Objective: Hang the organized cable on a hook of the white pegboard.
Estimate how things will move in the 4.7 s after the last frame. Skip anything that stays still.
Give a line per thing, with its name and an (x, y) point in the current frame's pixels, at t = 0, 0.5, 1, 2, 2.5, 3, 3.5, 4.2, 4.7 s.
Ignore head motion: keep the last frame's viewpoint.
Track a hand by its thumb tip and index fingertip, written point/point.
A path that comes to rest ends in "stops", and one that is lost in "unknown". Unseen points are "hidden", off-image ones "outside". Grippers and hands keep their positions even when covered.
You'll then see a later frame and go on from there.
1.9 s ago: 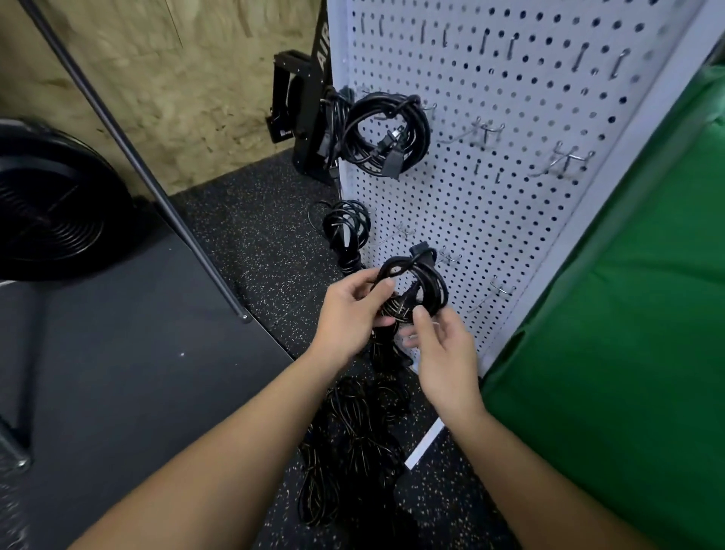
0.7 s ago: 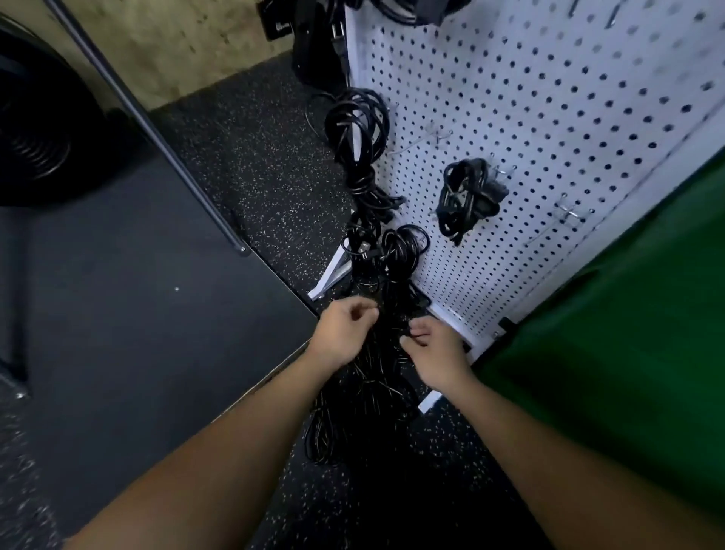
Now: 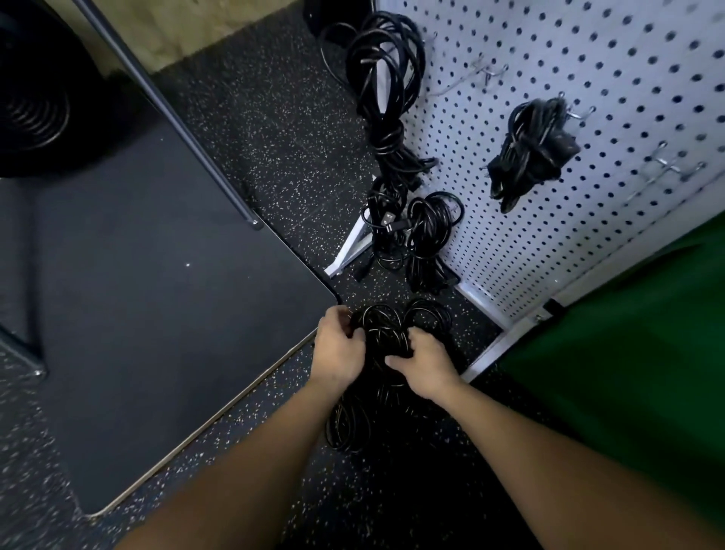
large loose black cable coil: (379, 346) (406, 283) (422, 214) (435, 113) (461, 115) (456, 134) stops
black power cord coil: (427, 318) hidden hidden hidden hidden hidden (427, 325) (421, 326) (444, 299)
left hand: (360, 330)/(350, 312) (401, 288)/(388, 279) (420, 216)/(423, 199) (410, 109)/(397, 77) (435, 105)/(434, 118) (401, 211)/(405, 210) (390, 349)/(389, 345) (402, 327)/(404, 322) (416, 307)/(426, 305)
right hand: (389, 360)/(399, 348) (406, 302)/(411, 293) (418, 233)/(425, 199) (451, 118)/(447, 131) (452, 154)/(504, 125) (437, 269)/(474, 221) (418, 355)/(439, 325) (435, 334)/(429, 335) (468, 315)/(459, 316)

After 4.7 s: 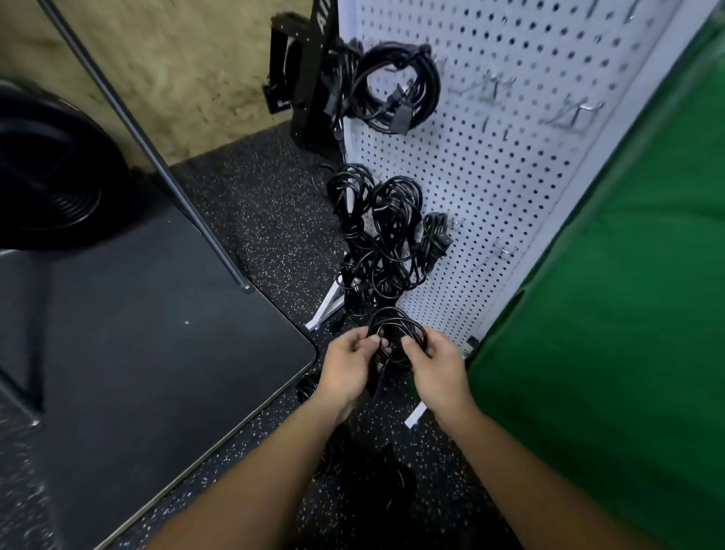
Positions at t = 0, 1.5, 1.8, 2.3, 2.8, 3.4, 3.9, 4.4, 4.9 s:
black power cord coil: (394, 335) (474, 275) stops
long black cable bundle: (308, 388) (308, 388) (308, 388) (318, 415) (351, 386) (385, 271) (420, 169) (446, 156) (452, 155)
left hand: (375, 339)/(382, 338) (388, 329)/(395, 333) (333, 380)/(338, 383) (310, 421)/(315, 417) (337, 378)/(329, 385) (383, 253)/(372, 260) (397, 137)/(411, 138) (434, 109)/(440, 116) (414, 136)/(424, 149)
right hand: (406, 339)/(401, 340) (421, 355)/(436, 342) (363, 404)/(368, 394) (314, 425)/(326, 402) (342, 391)/(343, 376) (378, 288)/(384, 256) (447, 152)/(429, 152) (472, 135)/(454, 137) (474, 172)/(484, 160)

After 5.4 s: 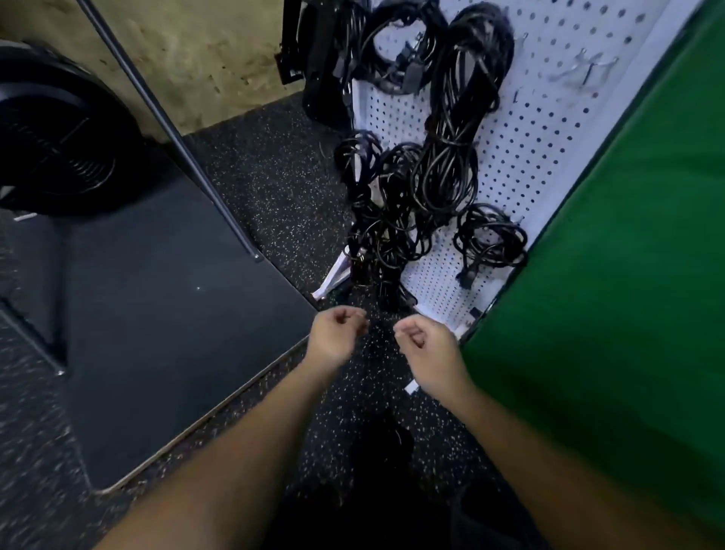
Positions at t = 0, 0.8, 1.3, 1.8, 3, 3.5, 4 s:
round black power cord coil: (383, 445) (378, 436) (373, 340) (428, 258) (547, 93) (550, 110) (548, 116)
left hand: (359, 317)/(367, 323) (365, 448)/(360, 425) (358, 343)/(361, 339) (417, 237)/(418, 221) (500, 66)/(513, 88) (519, 80)/(503, 132) (522, 105)/(483, 169)
right hand: (401, 334)/(394, 332) (389, 436)/(394, 423) (381, 358)/(386, 333) (441, 255)/(437, 246) (599, 119)/(557, 118) (583, 114)/(553, 128) (545, 152)/(515, 160)

